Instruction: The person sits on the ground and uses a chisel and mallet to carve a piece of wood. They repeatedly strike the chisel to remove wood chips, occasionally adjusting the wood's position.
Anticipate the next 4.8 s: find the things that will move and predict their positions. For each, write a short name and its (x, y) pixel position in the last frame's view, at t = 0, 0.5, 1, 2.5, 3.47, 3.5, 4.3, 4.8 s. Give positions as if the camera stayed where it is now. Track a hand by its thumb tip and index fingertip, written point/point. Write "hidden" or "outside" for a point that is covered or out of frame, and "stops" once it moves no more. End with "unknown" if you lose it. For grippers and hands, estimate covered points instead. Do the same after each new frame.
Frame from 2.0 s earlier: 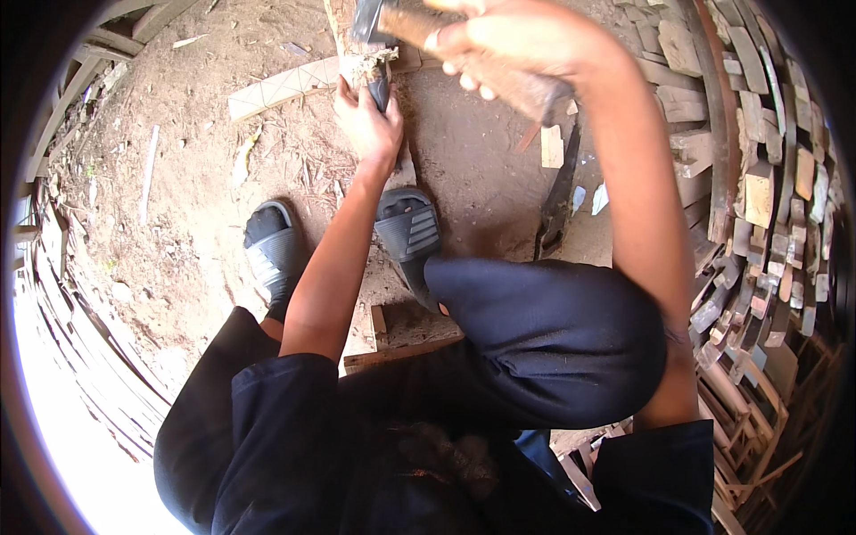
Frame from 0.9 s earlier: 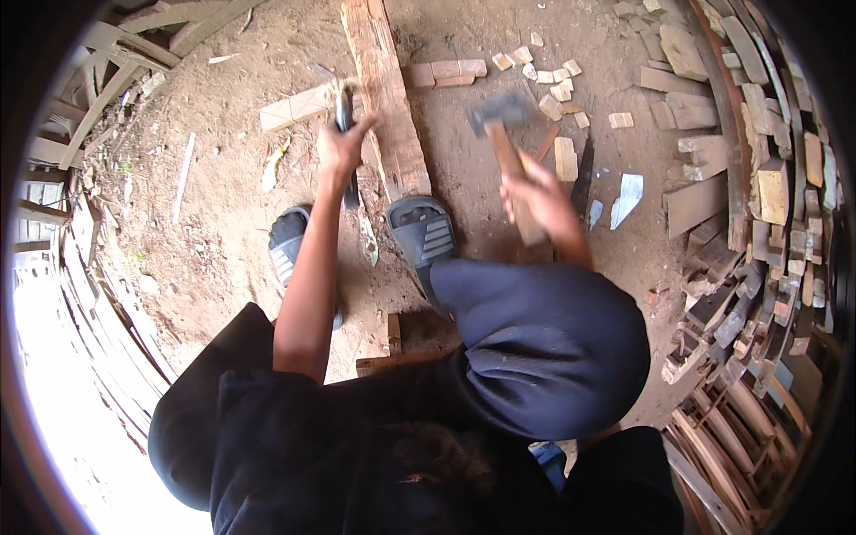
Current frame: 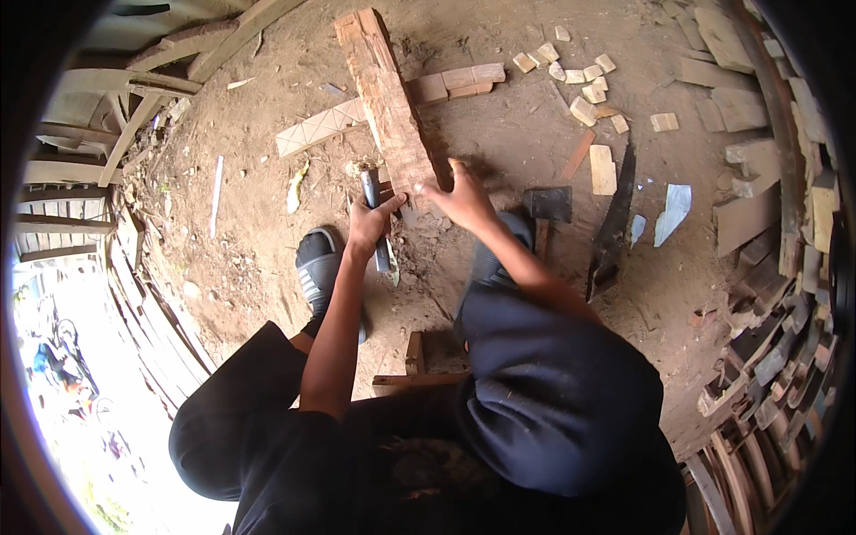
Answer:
chisel with frayed handle: (374, 214) (375, 213) (379, 231) (372, 157) (399, 174) (399, 172) (415, 156) (406, 156)
rough wooden beam: (388, 107) (393, 116) (396, 123) (404, 89) (413, 99) stops
left hand: (404, 196)/(394, 195) (403, 197)/(394, 195) (411, 236)/(377, 218) (401, 131)/(393, 139) (425, 177)/(406, 179) (425, 175)/(406, 177) (426, 169)/(405, 163) (427, 164)/(407, 156)
right hand: (421, 194)/(453, 159) (421, 224)/(453, 180) (449, 225)/(458, 197) (412, 104)/(430, 118) (445, 174)/(481, 136) (444, 174)/(480, 136) (460, 163)/(473, 135) (546, 184)/(583, 163)

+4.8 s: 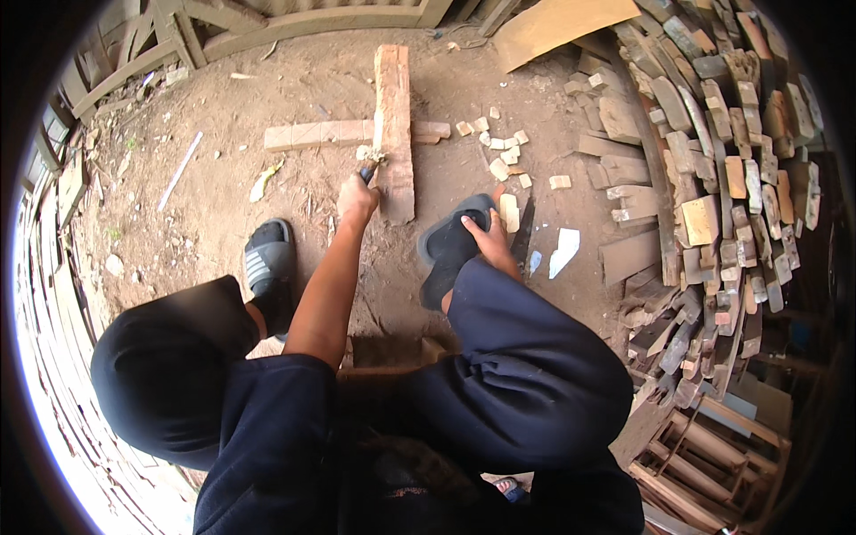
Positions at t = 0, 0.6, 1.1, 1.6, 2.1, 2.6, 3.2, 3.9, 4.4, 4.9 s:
right hand: (469, 217)/(497, 208) (510, 165)/(516, 164) (429, 209)/(434, 211) (415, 249)/(420, 240) (419, 207)/(424, 202) (411, 224)/(413, 223) (410, 234)/(405, 233) (416, 242)/(415, 245) (409, 255)/(403, 247) (392, 241)/(392, 238)

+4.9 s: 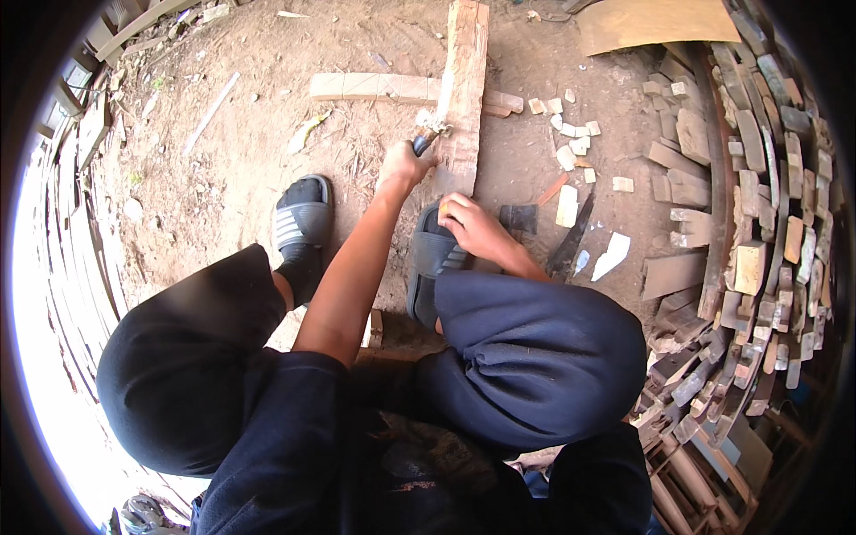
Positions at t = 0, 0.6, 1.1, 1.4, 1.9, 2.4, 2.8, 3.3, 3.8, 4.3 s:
wooden-handled hammer: (516, 227) (516, 227) (516, 227) (516, 227) (516, 227) (518, 246) (512, 253) (530, 233) (605, 109) (600, 112)
chisel with frayed handle: (419, 146) (418, 145) (423, 146) (419, 144) (457, 119) (492, 108) (489, 108) (491, 109) stops
rough wooden beam: (463, 96) (463, 96) (463, 96) (473, 95) (480, 89) stops
left hand: (443, 159)/(418, 156) (441, 160)/(414, 156) (441, 160)/(417, 154) (441, 161)/(420, 151) (491, 113)/(476, 125) (523, 98)/(512, 108) (514, 98)/(508, 107) stops
right hand: (446, 218)/(447, 214) (430, 216)/(427, 215) (486, 176)/(485, 169) (481, 183)/(477, 164) (478, 189)/(475, 173) (501, 270)/(521, 261) (500, 273)/(507, 267) (514, 232)/(511, 234) (585, 102)/(591, 83) (571, 81)/(583, 62)

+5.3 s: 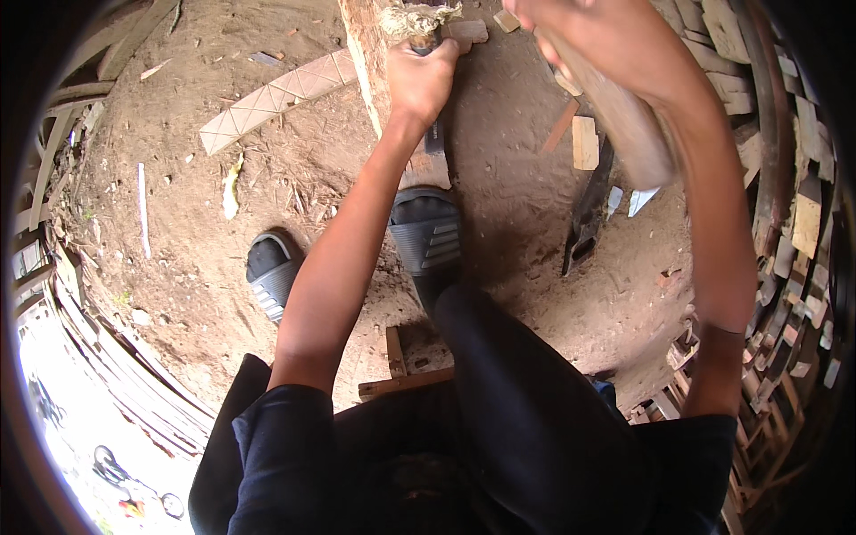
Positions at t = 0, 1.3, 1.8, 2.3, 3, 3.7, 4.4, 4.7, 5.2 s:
wooden-handled hammer: (595, 80) (608, 75) (614, 80) (603, 75) (621, 71) (595, 68) (604, 76) (611, 73) (555, 102)
chisel with frayed handle: (425, 67) (429, 69) (427, 69) (432, 69) (427, 74) (429, 72) (431, 71) (424, 74) (412, 94)
left hand: (449, 43)/(454, 48) (457, 44)/(455, 54) (449, 44)/(445, 66) (447, 47)/(438, 75) (449, 48)/(405, 72) (451, 50)/(409, 75) (449, 51)/(411, 74) (442, 56)/(406, 76) (439, 75)/(396, 91)
right hand: (511, 6)/outside (540, 2)/outside (546, 15)/outside (540, 21)/outside outside (520, 19)/outside (504, 10)/outside outside (534, 82)/(528, 41)

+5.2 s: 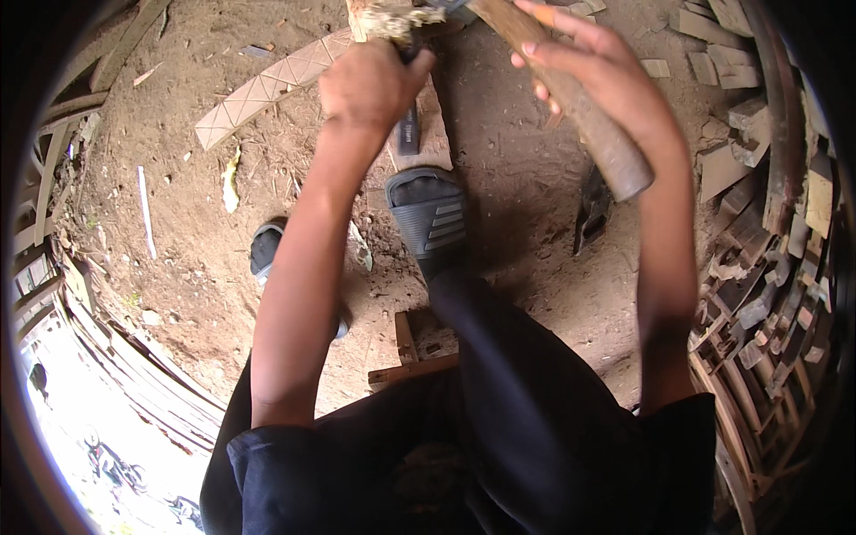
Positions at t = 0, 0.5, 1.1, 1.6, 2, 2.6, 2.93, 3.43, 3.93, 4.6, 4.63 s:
wooden-handled hammer: (548, 67) (517, 161) (514, 160) (627, 81) (544, 89) (576, 93) (523, 64) (499, 46) (554, 51) (544, 58) (543, 59)
chisel with frayed handle: (404, 74) (317, 71) (380, 66) (395, 58) (395, 53) (392, 59) (390, 57) (384, 64) (391, 64) (411, 59) (411, 60)
left hand: (430, 52)/(387, 72) (341, 25)/(358, 39) (402, 41)/(401, 45) (420, 36)/(408, 15) (423, 31)/(410, 21) (405, 19)/(409, 19) (399, 14)/(399, 7) (394, 3)/outside (402, 13)/(397, 4) (413, 40)/(392, 48) (415, 49)/(388, 58)
right hand: (525, 49)/(517, 10) (518, 169)/(488, 170) (505, 171)/(485, 175) (598, 122)/(580, 91) (559, 146)/(542, 100) (545, 62)/(539, 19) (508, 43)/(496, 4) (448, 23)/outside (490, 0)/outside (483, 9)/outside (483, 9)/outside

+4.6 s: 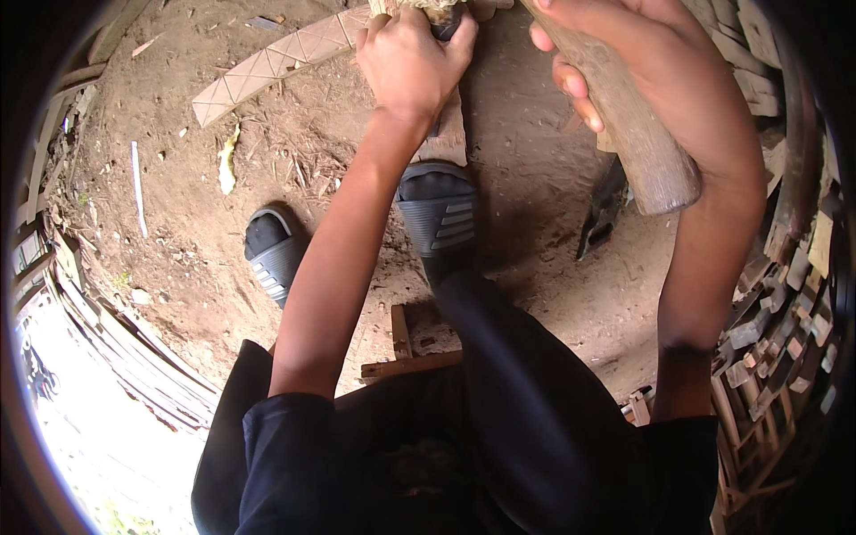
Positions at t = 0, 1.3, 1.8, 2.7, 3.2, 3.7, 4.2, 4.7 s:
wooden-handled hammer: (602, 74) (636, 79) (638, 68) (740, 67) (663, 71) (553, 163) (529, 138) (529, 138)
chisel with frayed handle: (436, 43) (424, 47) (415, 50) (423, 51) (429, 80) (231, 104) (381, 95) (353, 134)
left hand: (442, 31)/(411, 37) (443, 12)/(408, 5) (438, 12)/(395, 3) (437, 15)/(393, 8) (462, 58)/(415, 60) (238, 29)/(247, 58) (444, 100)/(368, 89) (389, 142)/(355, 128)
right hand: (555, 7)/outside (568, 12)/outside (579, 19)/outside outside (670, 24)/outside (556, 192)/(556, 171) (706, 348)/(706, 312) (708, 375)/(703, 342)

